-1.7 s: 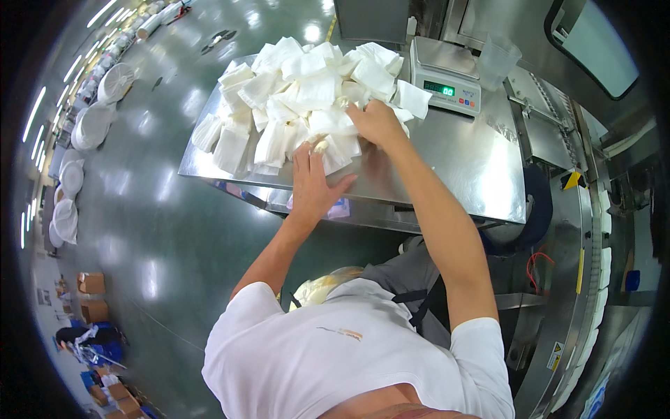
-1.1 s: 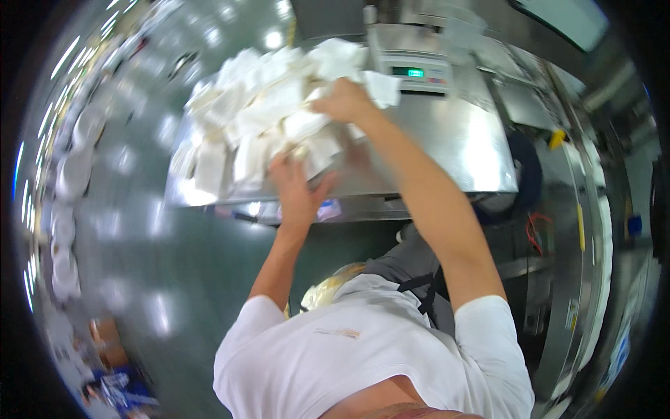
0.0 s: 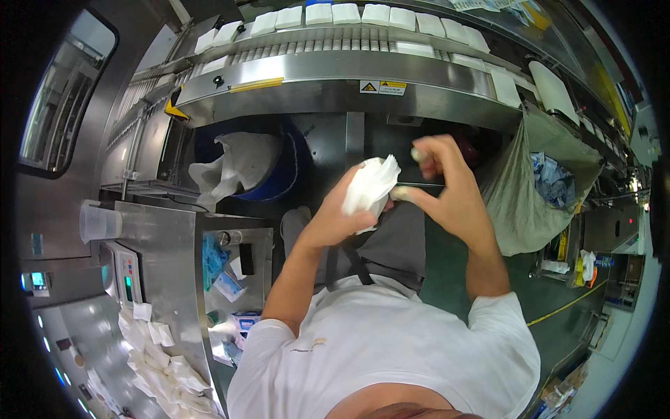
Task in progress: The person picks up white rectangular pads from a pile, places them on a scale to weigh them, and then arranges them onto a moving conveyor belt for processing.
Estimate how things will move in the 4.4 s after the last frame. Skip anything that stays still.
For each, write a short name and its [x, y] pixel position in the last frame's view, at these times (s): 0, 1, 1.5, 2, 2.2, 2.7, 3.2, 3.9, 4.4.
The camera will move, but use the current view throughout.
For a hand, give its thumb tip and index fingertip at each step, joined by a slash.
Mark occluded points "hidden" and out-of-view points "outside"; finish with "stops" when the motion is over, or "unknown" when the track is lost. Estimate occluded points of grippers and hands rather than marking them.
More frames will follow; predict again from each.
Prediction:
white pad stack: [375, 184] [410, 170] [476, 76] [480, 86] stops
white pad stack: [361, 197] [358, 168] [384, 127] [414, 177] [414, 193] [397, 143] [394, 78] [337, 46] hidden
white pad stack: hidden hidden hidden hidden hidden hidden hidden [233, 57] [296, 50]
left hand: [374, 219]/[376, 167] [389, 182]/[376, 154] [400, 130]/[406, 113] [408, 192]/[434, 146] [407, 205]/[429, 151] [386, 134]/[389, 137] [389, 79]/[383, 74] [301, 186]/[289, 179] [295, 237]/[272, 237]
right hand: [409, 194]/[417, 149] [428, 181]/[424, 160] [485, 83]/[485, 86] [443, 180]/[443, 128] [429, 206]/[422, 180] [418, 133]/[413, 131] [414, 70]/[409, 75] [363, 29]/[369, 37] [301, 47]/[319, 44]

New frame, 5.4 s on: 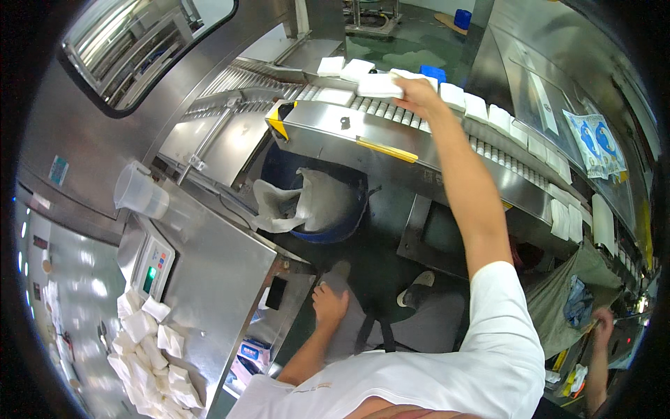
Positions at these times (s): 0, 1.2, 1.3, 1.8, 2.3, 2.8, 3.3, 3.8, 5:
white pad stack: hidden [161, 354] [161, 354] [172, 342] [174, 338] [198, 363] [348, 346] [386, 317] [240, 352]
thin white pad: [156, 309] [156, 309] [156, 309] [156, 309] [156, 309] [156, 309] [156, 309] [156, 309] [211, 297]
left hand: [346, 294]/[324, 285] [226, 386]/[206, 384] [200, 381]/[178, 378] [176, 345]/[164, 326] [195, 341]/[177, 326] [197, 345]/[195, 328] [346, 329]/[336, 297] [384, 309]/[381, 292] [234, 339]/[224, 322]
right hand: [392, 77]/[391, 82] [213, 301]/[212, 296] [198, 314]/[197, 300] [195, 333]/[189, 314] [196, 313]/[191, 316] [228, 332]/[211, 304] [378, 316]/[370, 297] [423, 287]/[418, 271] [236, 286]/[239, 276]

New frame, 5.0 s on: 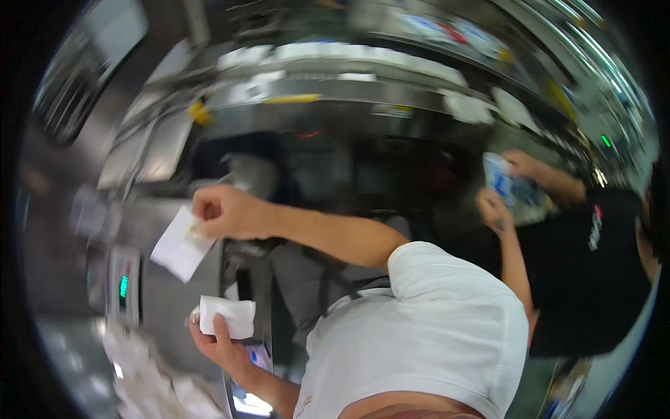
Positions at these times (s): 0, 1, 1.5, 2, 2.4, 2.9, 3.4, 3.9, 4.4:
white pad stack: [227, 317] [338, 224] [341, 218] [374, 228] [391, 217] [390, 193] [402, 190] [415, 192] [408, 205]
left hand: [219, 315]/[204, 305] [337, 243]/[322, 219] [344, 242]/[329, 214] [352, 257]/[348, 227] [374, 240]/[359, 215] [372, 192]/[374, 194] [366, 182]/[384, 189] [388, 187]/[399, 186] [394, 214]/[389, 204]
right hand: [203, 241]/[204, 230] [372, 255]/[374, 255] [376, 253]/[374, 251] [382, 252]/[380, 209] [384, 221]/[381, 210] [402, 237]/[397, 209] [417, 217]/[412, 203] [426, 191]/[421, 184] [430, 146]/[445, 111]

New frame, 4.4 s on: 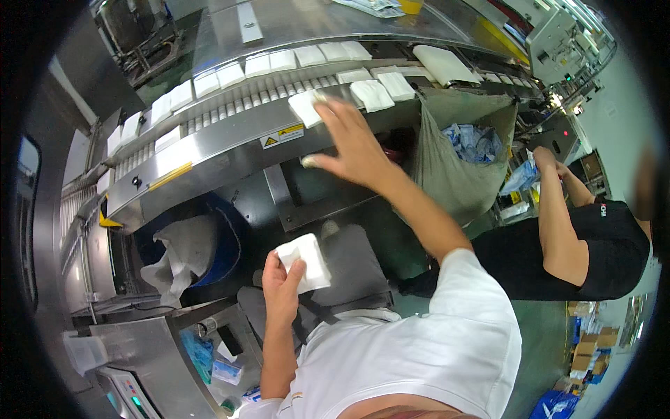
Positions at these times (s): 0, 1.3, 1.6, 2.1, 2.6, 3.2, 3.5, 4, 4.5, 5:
white pad stack: [304, 263] [287, 253] [283, 253] [199, 284] [159, 360] [104, 393] [124, 416] [127, 410] [117, 393] [169, 340]
thin white pad stack: [308, 108] [286, 243] hidden hidden hidden hidden hidden hidden hidden hidden
left hand: [304, 261]/[297, 249] [280, 251]/[260, 224] [290, 269]/[273, 247] [198, 301]/[179, 289] [165, 368]/[154, 368] [121, 407]/[112, 403] [130, 399]/[127, 397] outside/[128, 417] [130, 410]/[122, 407] [160, 348]/[146, 328]
right hand: [318, 162]/[318, 113] [297, 246]/[278, 227] [297, 243]/[285, 227] [202, 268]/[193, 260] [165, 348]/[150, 345] [156, 387]/[153, 382] [181, 382]/[183, 377] [222, 368]/[216, 366] [220, 355]/[212, 354] [155, 277]/[152, 307]

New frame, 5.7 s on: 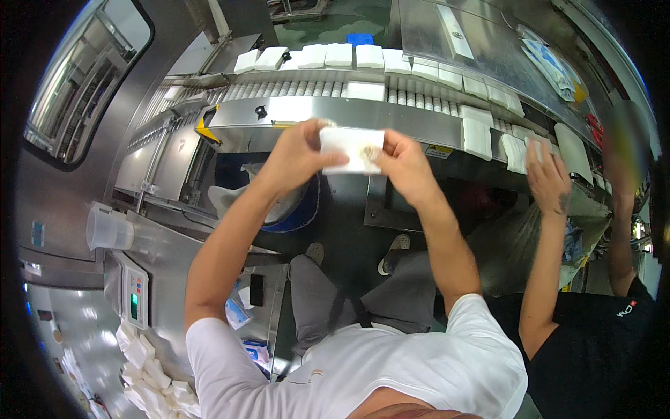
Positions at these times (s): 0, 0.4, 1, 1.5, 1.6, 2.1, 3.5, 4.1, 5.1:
white pad stack: [352, 150] [365, 93] hidden hidden hidden hidden hidden hidden hidden
white pad stack: hidden hidden hidden [293, 96] [307, 85] [328, 72] hidden hidden hidden
left hand: [345, 158]/[338, 132] [348, 79]/[320, 72] [333, 264]/[324, 254] [311, 282]/[301, 274] [309, 284]/[299, 275] [314, 279]/[300, 271] [310, 284]/[294, 271] [265, 371]/[254, 367] [211, 404]/[199, 405]
right hand: [366, 148]/[361, 138] [392, 83]/[399, 87] [332, 82]/[337, 81] [305, 80]/[317, 79] [300, 74]/[304, 76] [334, 60]/[335, 64] [392, 202]/[393, 191] [265, 269]/[253, 260] [193, 391]/[174, 369]

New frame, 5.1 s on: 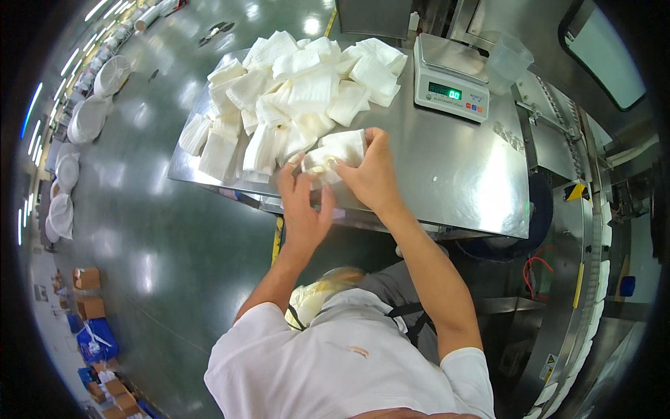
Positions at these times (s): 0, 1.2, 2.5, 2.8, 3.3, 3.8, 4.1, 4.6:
loose white pad bunch: [333, 157] [395, 167] [534, 366] [532, 365] [541, 365] [534, 373] [532, 376] [532, 379]
white pad stack: [343, 147] [455, 165] [516, 237] stops
left hand: [324, 188]/[318, 168] [378, 177]/[370, 142] [524, 351]/[534, 341] [521, 352]/[530, 344] [521, 352]/[532, 340] [522, 356]/[531, 344] [521, 356]/[530, 347] [520, 362]/[531, 350]
right hand: [338, 159]/[367, 132] [441, 185]/[451, 154] [520, 374]/[528, 360] [518, 375]/[526, 370] [508, 371]/[522, 380] [517, 384]/[526, 381] [511, 386]/[526, 384] [508, 385]/[511, 386]

